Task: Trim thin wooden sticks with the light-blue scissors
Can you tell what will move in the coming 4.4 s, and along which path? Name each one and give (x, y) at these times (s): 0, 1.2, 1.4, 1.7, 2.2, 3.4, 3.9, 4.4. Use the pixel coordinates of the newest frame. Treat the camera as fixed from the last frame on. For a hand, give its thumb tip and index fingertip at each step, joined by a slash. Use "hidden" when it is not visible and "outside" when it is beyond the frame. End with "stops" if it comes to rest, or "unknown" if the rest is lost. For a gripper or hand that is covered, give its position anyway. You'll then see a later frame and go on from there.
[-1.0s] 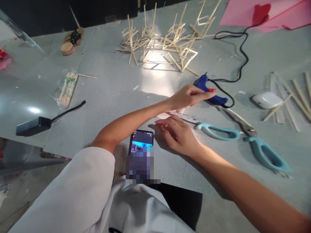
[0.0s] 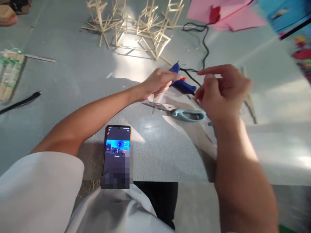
thin wooden stick: (234, 94) (234, 94) (234, 94) (245, 87) (267, 73) (182, 87) (185, 82) (177, 72)
left hand: (183, 74)/(169, 83) (183, 72)/(159, 76) (181, 73)/(159, 77) (182, 74)/(161, 79) (183, 72)/(164, 81) (181, 70)/(176, 89) (174, 85)/(176, 92) (181, 64)/(166, 84)

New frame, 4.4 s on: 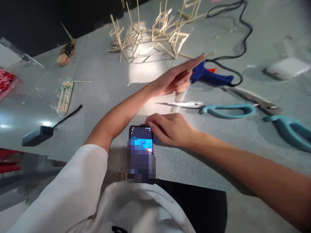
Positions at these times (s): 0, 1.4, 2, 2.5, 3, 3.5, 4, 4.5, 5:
thin wooden stick: (197, 65) (200, 67) (182, 80) (178, 79) (180, 79) (180, 79) (180, 79) (178, 83) (183, 79)
left hand: (203, 56)/(187, 79) (198, 72)/(209, 68) (200, 59)/(204, 70) (200, 59)/(188, 74) (200, 56)/(192, 79) (204, 56)/(193, 79) (207, 56)/(196, 80) (203, 61)/(195, 82) (200, 61)/(195, 83)
right hand: (151, 125)/(147, 124) (152, 135)/(148, 135) (153, 128)/(148, 127) (154, 125)/(149, 123) (155, 122)/(150, 120) stops

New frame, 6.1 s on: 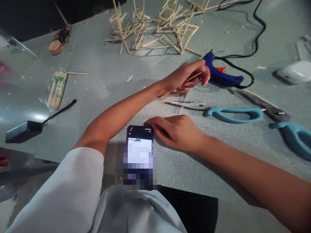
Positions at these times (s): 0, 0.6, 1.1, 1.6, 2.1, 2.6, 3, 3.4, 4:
left hand: (211, 63)/(203, 84) (210, 65)/(206, 85) (208, 69)/(204, 85) (209, 67)/(206, 88) (213, 65)/(206, 89) (209, 71)/(206, 89) (209, 71)/(205, 87) (214, 67)/(206, 88) (212, 70)/(206, 88)
right hand: (155, 127)/(148, 123) (149, 143)/(143, 124) (143, 157)/(140, 127) (152, 158)/(138, 129) (150, 158)/(138, 129) (151, 159)/(138, 129) (146, 154)/(140, 123) (150, 163)/(137, 129) (159, 158)/(137, 135)

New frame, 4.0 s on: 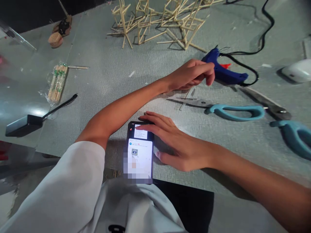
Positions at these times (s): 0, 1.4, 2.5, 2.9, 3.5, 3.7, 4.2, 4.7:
thin wooden stick: hidden hidden hidden hidden (195, 75) (180, 76) (145, 78) (152, 77)
left hand: (217, 66)/(209, 85) (215, 68)/(208, 84) (215, 68)/(208, 83) (215, 66)/(208, 83) (218, 58)/(215, 77) (211, 42)/(218, 52) (150, 66)/(155, 71) (159, 65)/(161, 75)
right hand: (159, 153)/(138, 130) (145, 169)/(136, 133) (149, 143)/(143, 123) (148, 152)/(138, 142) (152, 140)/(141, 126) (145, 148)/(142, 126) (139, 182)/(138, 144) (141, 181)/(135, 149)

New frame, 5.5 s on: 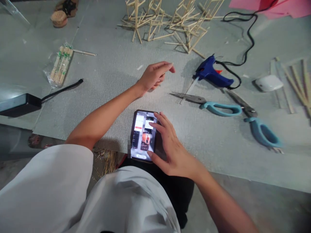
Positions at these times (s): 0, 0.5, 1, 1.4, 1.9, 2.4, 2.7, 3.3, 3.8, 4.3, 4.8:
thin wooden stick: hidden hidden hidden hidden (168, 72) (167, 64) (167, 65) (167, 67) (167, 67) (168, 69) (167, 70)
light-blue scissors: (207, 105) (207, 105) (207, 105) (207, 105) (207, 105) (207, 105) (207, 105) (207, 105) (207, 105) (207, 105) (199, 102)
left hand: (173, 64)/(172, 73) (174, 63)/(170, 76) (175, 63)/(171, 76) (175, 63)/(171, 77) (169, 69)/(175, 77) (171, 61)/(177, 64) (171, 61)/(176, 67) (171, 62)/(175, 70) (172, 62)/(175, 71) (176, 77)/(174, 77) (176, 76)/(173, 78)

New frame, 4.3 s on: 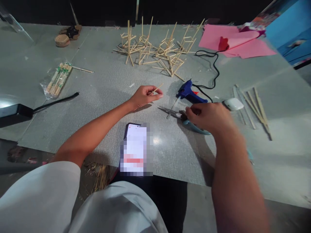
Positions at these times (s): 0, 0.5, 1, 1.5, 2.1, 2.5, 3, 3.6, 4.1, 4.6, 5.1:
thin wooden stick: (155, 90) (155, 91) (155, 93) (154, 96) (152, 86) (152, 88) (155, 96) (153, 93) (161, 92) (161, 89) (158, 91)
light-blue scissors: (186, 120) (182, 119) (180, 119) (178, 113) (177, 107) (184, 98) (178, 101) (167, 100) stops
left hand: (163, 97)/(161, 97) (163, 96)/(160, 97) (164, 101)/(161, 100) (166, 102)/(162, 102) (162, 92)/(156, 95) (161, 85)/(157, 94) (166, 100)/(159, 104) (163, 99)/(157, 101) (170, 91)/(157, 101) (169, 90)/(152, 99) (166, 91)/(153, 100)
right hand: (187, 110)/(191, 117) (176, 118)/(182, 117) (173, 118)/(181, 117) (173, 114)/(178, 114) (173, 114)/(179, 104) (185, 104)/(183, 98) (177, 107)/(177, 100) (166, 107)/(166, 103) (170, 103)/(170, 99) (169, 104)/(170, 103) (169, 106)/(172, 105)

